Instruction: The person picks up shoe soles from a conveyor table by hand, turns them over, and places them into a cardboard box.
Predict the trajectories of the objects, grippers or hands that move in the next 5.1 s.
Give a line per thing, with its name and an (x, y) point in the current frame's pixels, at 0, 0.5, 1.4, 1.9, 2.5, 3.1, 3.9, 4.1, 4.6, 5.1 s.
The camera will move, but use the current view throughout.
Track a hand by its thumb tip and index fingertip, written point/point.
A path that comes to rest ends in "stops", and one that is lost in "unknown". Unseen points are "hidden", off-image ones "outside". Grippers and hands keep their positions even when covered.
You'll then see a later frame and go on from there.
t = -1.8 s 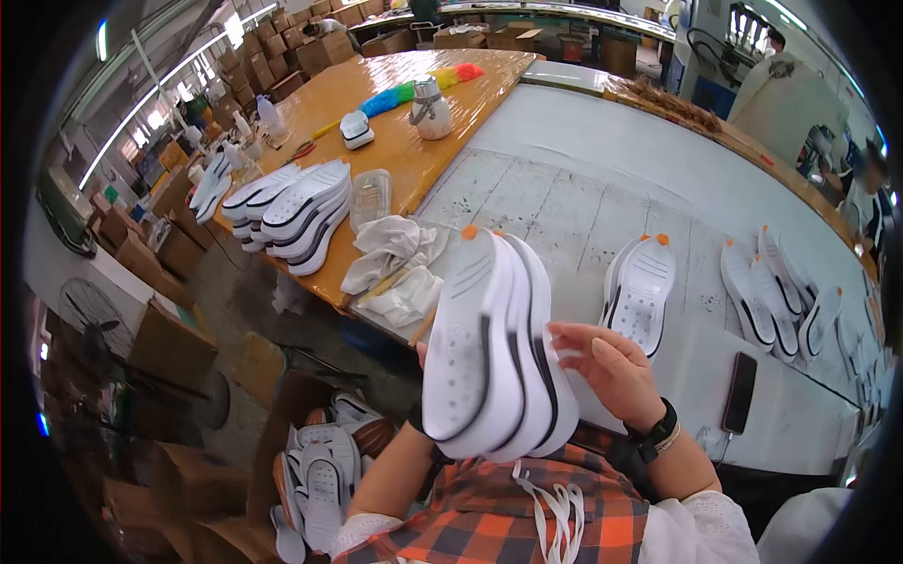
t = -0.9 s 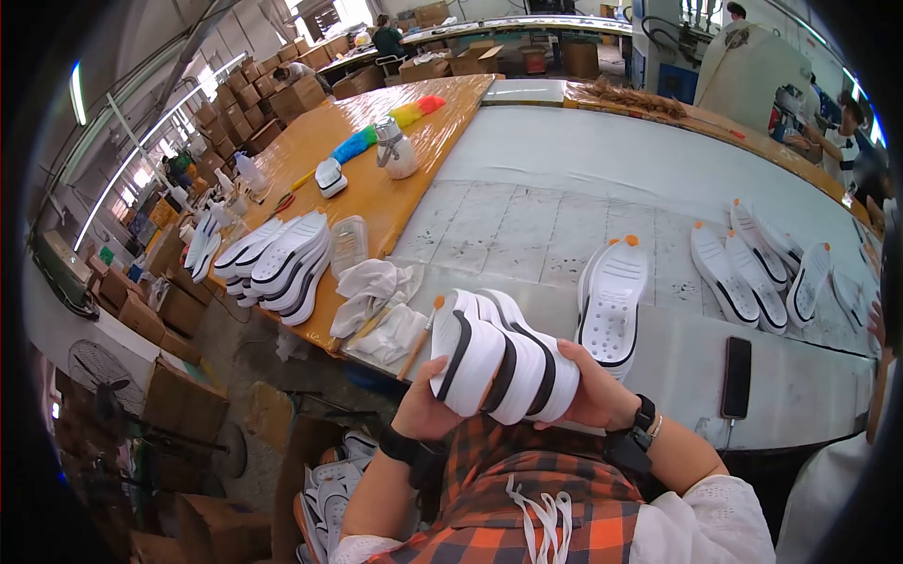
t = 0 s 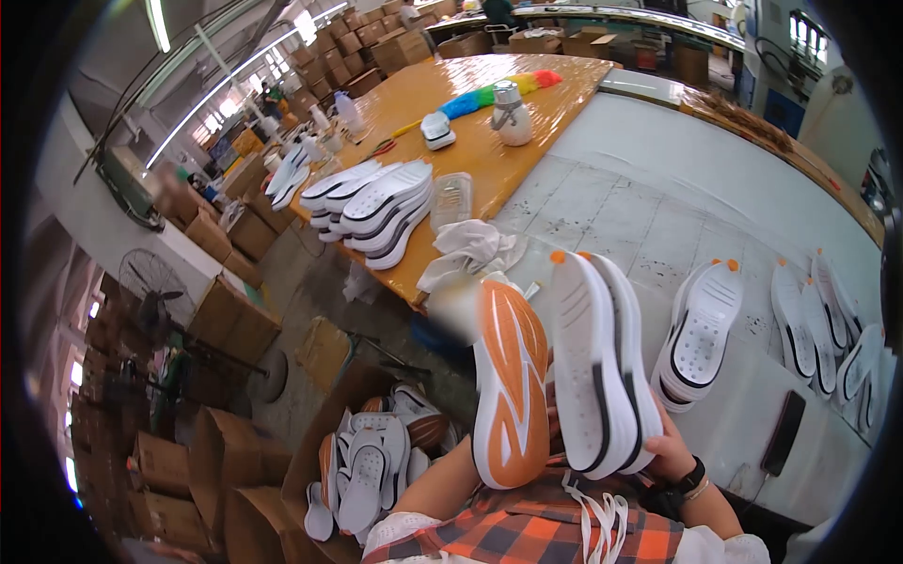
stack of white and orange shoe soles: (511, 384) (403, 431) (302, 479) (302, 479) (302, 479) (302, 479) hidden hidden hidden hidden
white shoe sole with black stripe: (631, 364) (621, 320) (614, 319) (547, 288) (382, 169) stops
stack of white and orange shoe soles: (698, 333) (698, 333) (698, 333) (698, 333) (698, 333) (668, 348) hidden hidden hidden hidden
stack of white and orange shoe soles: (801, 324) (801, 324) (801, 324) (801, 324) (801, 324) (801, 324) (801, 324) (801, 324) (801, 324) (730, 264)
left hand: (508, 379)/(562, 371) (491, 388)/(540, 364) (572, 401)/(595, 387) (511, 349)/(527, 331) (570, 347)/(588, 341) (629, 352)/(650, 359) unknown
right hand: (647, 446)/(636, 385) (650, 433)/(635, 394) (631, 418)/(618, 369) (642, 425)/(637, 391) (726, 376)/(726, 360) (696, 389)/(691, 369) (757, 330)/(762, 332) (761, 343)/(773, 342) (750, 328)/(774, 324) (761, 305)/(756, 309)

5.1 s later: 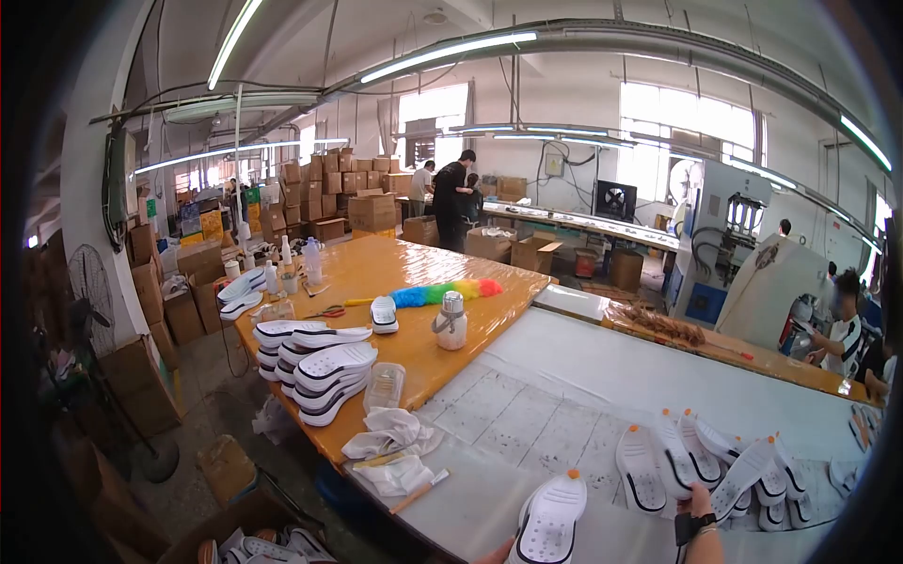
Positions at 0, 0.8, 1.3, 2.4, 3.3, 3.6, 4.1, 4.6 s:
stack of white and orange shoe soles: (660, 462) (611, 460) (576, 481) (596, 531) stops
right hand: (688, 485)/(684, 489) (630, 472)/(633, 467) (638, 520)/(616, 508) (577, 557)/(548, 560) outside/(549, 563) outside/(549, 563) (579, 562)/(555, 561) (582, 559)/(557, 559)

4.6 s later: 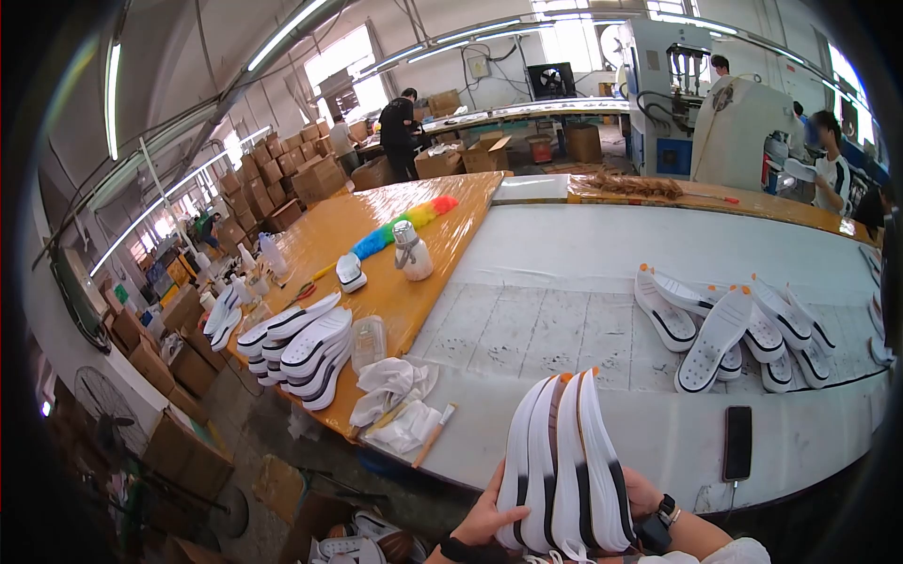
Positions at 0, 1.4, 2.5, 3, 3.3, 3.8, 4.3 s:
stack of white and orange shoe soles: (531, 464) (549, 441) (532, 407) (567, 468) (568, 484) (570, 508) (579, 506)
stack of white and orange shoe soles: (590, 462) (622, 430) (580, 433) (576, 416) (576, 437) (578, 460) (589, 456)
left hand: (528, 508)/(510, 463) (512, 429)/(542, 420) (563, 500)/(490, 408) (565, 509)/(502, 406) (556, 515)/(500, 428) (558, 531)/(498, 460) (566, 531)/(510, 446)
right hand: (610, 470)/(586, 474) (631, 410)/(605, 395) (584, 484)/(581, 439) (586, 478)/(581, 441) (592, 489)/(587, 437) (594, 510)/(596, 445) (613, 505)/(637, 415)

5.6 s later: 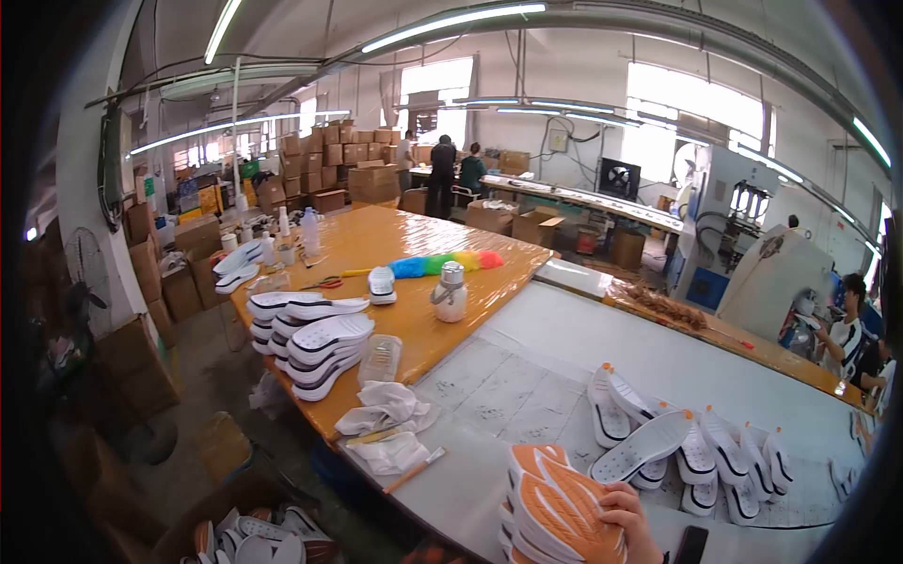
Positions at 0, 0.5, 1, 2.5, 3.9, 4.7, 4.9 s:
stack of white and orange shoe soles: hidden hidden hidden (585, 562) (522, 557) (548, 539) (541, 546)
stack of white and orange shoe soles: hidden hidden hidden (621, 511) outside (621, 548) (620, 542)

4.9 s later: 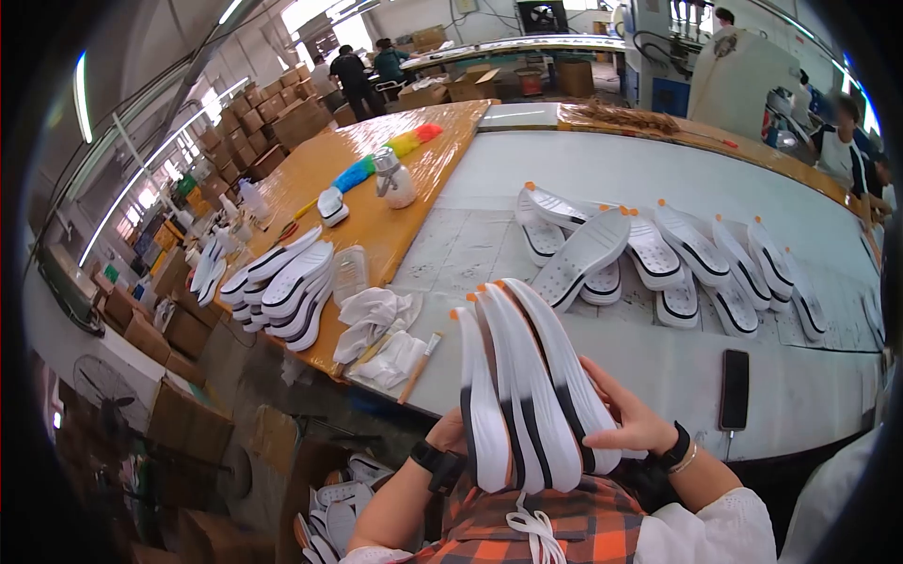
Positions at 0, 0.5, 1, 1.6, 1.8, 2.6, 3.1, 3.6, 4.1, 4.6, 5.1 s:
stack of white and orange shoe soles: (494, 395) (477, 412) (440, 414) (447, 423) (449, 433) (496, 445) (518, 462) (508, 470) (322, 481) (283, 555) outside
stack of white and orange shoe soles: (562, 378) (556, 392) (534, 394) (542, 396) (554, 387) (566, 354) stops
left hand: (464, 392)/(497, 385) (454, 398)/(488, 390) (434, 403)/(468, 395) (440, 407)/(476, 399) (456, 412)/(494, 407) (501, 427)/(542, 429) (510, 438)/(551, 442) (503, 442)/(536, 428) (368, 458)/(396, 430) (304, 561)/(306, 538) (456, 409)/(473, 393)
right hand: (588, 441)/(585, 361) (590, 451)/(569, 391) (574, 434)/(541, 393) (574, 438)/(546, 385) (593, 420)/(565, 381) (563, 453)/(558, 425) (555, 442)/(565, 437) (562, 470)/(552, 449) (548, 439)/(535, 427) (555, 379)/(544, 375) (584, 381)/(574, 364)

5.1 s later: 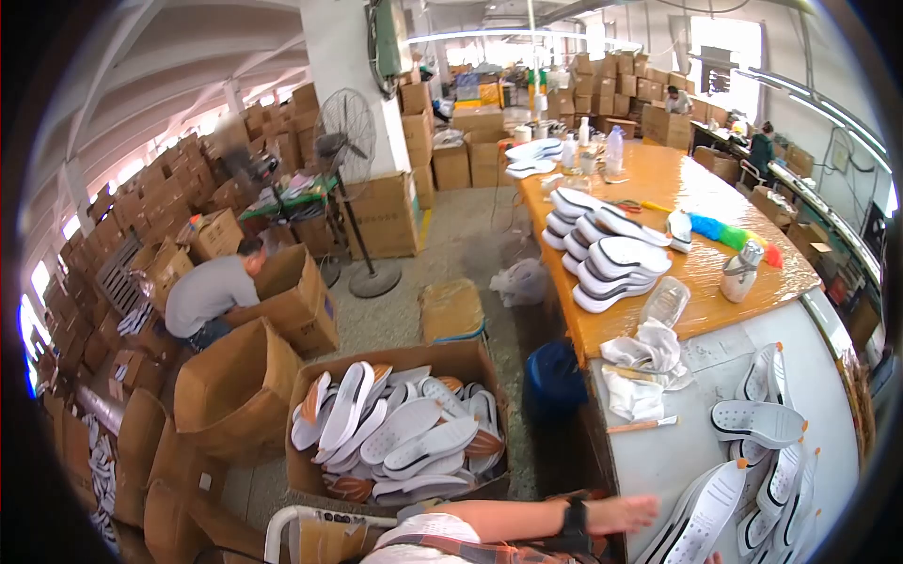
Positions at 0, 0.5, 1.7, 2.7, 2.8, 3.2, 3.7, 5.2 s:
stack of white and orange shoe soles: (701, 519) (675, 480) hidden hidden hidden hidden hidden hidden
white shoe sole with black stripe: (758, 423) (758, 423) (758, 423) (762, 390) (771, 391) (742, 476) (759, 473) (760, 463)
white shoe sole with black stripe: (780, 477) (780, 477) (780, 477) (782, 437) (785, 444) (762, 529) (785, 533) (737, 496)
white shoe sole with black stripe: (782, 519) (782, 519) (782, 519) (782, 519) (776, 420) (765, 460) (754, 483) hidden
left hand: (645, 503)/(657, 502) (660, 495)/(675, 491) (561, 384)/(565, 378) (747, 397)/(739, 405) (754, 404)/(746, 413) (704, 479)/(696, 486) (705, 459)/(726, 447) (722, 466)/(729, 451)
right hand: outside/(712, 557) (667, 554)/(691, 521) (736, 509)/(744, 497) (761, 466)/(773, 461) (759, 478)/(773, 471) outside/(738, 563) outside (721, 515)/(730, 504)

